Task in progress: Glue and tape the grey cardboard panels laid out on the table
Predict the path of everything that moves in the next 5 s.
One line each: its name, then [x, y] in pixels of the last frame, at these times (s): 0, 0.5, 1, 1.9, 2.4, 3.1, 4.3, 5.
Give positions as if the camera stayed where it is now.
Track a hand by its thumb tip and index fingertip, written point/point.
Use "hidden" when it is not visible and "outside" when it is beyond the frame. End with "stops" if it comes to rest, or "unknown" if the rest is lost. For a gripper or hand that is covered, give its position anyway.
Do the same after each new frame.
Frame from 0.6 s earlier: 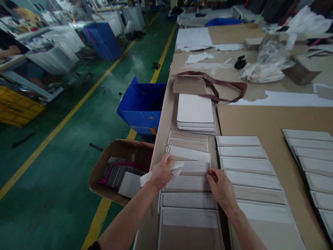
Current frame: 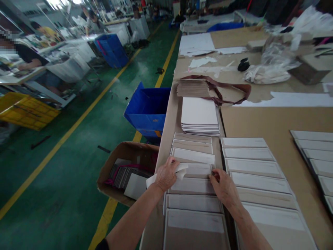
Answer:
bundle of white tape strips: [166, 176] [171, 168] [166, 172] [167, 173] [168, 171] [169, 173] [186, 184] hidden
left hand: [172, 172]/[179, 165] [170, 170]/[176, 161] [169, 170]/[172, 164] [173, 169]/[176, 154] [171, 168]/[177, 154] [178, 170]/[177, 170] [195, 175]/[191, 170] unknown
right hand: [212, 175]/[212, 173] [205, 166]/[202, 162] [180, 166]/[179, 155] [184, 169]/[182, 165] [190, 167]/[188, 155] [190, 166]/[186, 174] [192, 163]/[190, 169] [203, 159]/[203, 161]

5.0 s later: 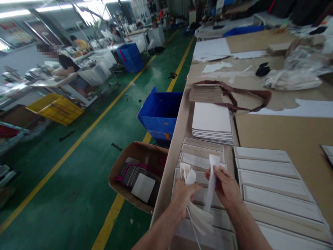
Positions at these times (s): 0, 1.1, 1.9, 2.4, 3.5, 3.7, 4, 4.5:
bundle of white tape strips: hidden [177, 166] [178, 166] [177, 165] [177, 165] [177, 165] [178, 164] [186, 170]
white tape strip: [212, 182] [196, 153] [198, 150] [200, 150] [200, 148] [201, 149] [204, 150] [207, 149]
right hand: [214, 168]/[214, 169] [189, 148]/[191, 149] [210, 154]/[208, 151] [218, 153]/[218, 150] [204, 147]/[200, 147] [215, 149]/[212, 151] [223, 153]/[221, 151] [195, 156]/[193, 159]

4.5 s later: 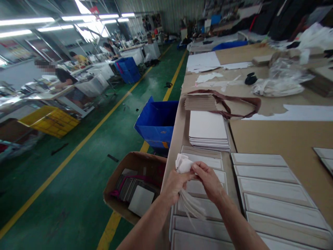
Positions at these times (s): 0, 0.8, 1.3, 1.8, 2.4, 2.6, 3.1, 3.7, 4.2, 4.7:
bundle of white tape strips: [185, 182] [195, 190] [178, 168] [179, 172] [178, 179] [174, 187] [176, 180] [174, 177] stops
white tape strip: hidden [200, 176] [231, 180] [218, 179] [219, 190] [220, 196] [201, 168] [195, 166] [196, 165] [198, 161]
left hand: [196, 173]/[192, 171] [203, 176]/[199, 172] [183, 170]/[181, 169] [177, 173]/[179, 170] [174, 183]/[177, 179] [172, 186]/[174, 184] [181, 177]/[184, 175] [180, 171]/[183, 169] [180, 171]/[183, 168] [181, 171]/[185, 166]
right hand: [193, 166]/[192, 170] [201, 170]/[201, 174] [225, 166]/[224, 168] [220, 175]/[217, 176] [222, 186]/[219, 187] [223, 193]/[220, 193] [197, 159]/[198, 163] [185, 155]/[186, 158] [186, 155]/[187, 157] [203, 159]/[203, 158]

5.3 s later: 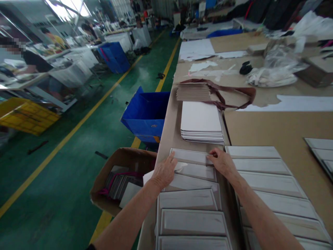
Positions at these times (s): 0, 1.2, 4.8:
bundle of white tape strips: [165, 173] [154, 172] outside
grey cardboard panel: [194, 244] [194, 244] outside
grey cardboard panel: [193, 222] [193, 222] [193, 242]
left hand: [170, 169]/[175, 165] [159, 174]/[160, 175] outside
right hand: [208, 156]/[209, 155] [237, 233]/[232, 226] [225, 243]/[222, 224]

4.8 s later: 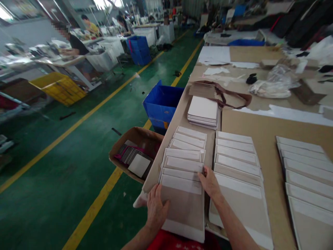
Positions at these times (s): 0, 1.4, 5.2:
grey panel with dark brown back: [315, 229] [315, 229] outside
grey cardboard panel: [182, 206] [178, 211] [195, 199]
grey cardboard panel: [182, 175] [178, 178] [194, 174]
grey cardboard panel: [184, 165] [183, 168] [196, 165]
left hand: [164, 201]/[161, 185] [161, 203]/[159, 184] [317, 210]/[306, 203]
right hand: [200, 173]/[201, 168] [198, 177]/[201, 176] unknown

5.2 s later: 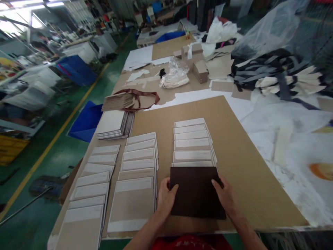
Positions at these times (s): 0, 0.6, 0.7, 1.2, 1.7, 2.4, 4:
grey panel with dark brown back: [197, 192] [196, 188] [196, 187] [195, 188] [196, 195] [196, 199] [198, 206]
grey cardboard panel: [193, 157] [193, 157] [193, 157] [193, 157] [193, 157] [193, 157] [194, 164]
grey cardboard panel: [193, 165] hidden hidden hidden [194, 168] [194, 171] [195, 177]
left hand: [176, 185]/[174, 181] [174, 180]/[172, 175] [174, 179]/[172, 175] [174, 179]/[172, 175] [173, 184]/[171, 181] [174, 189]/[171, 179] [175, 177]/[174, 167]

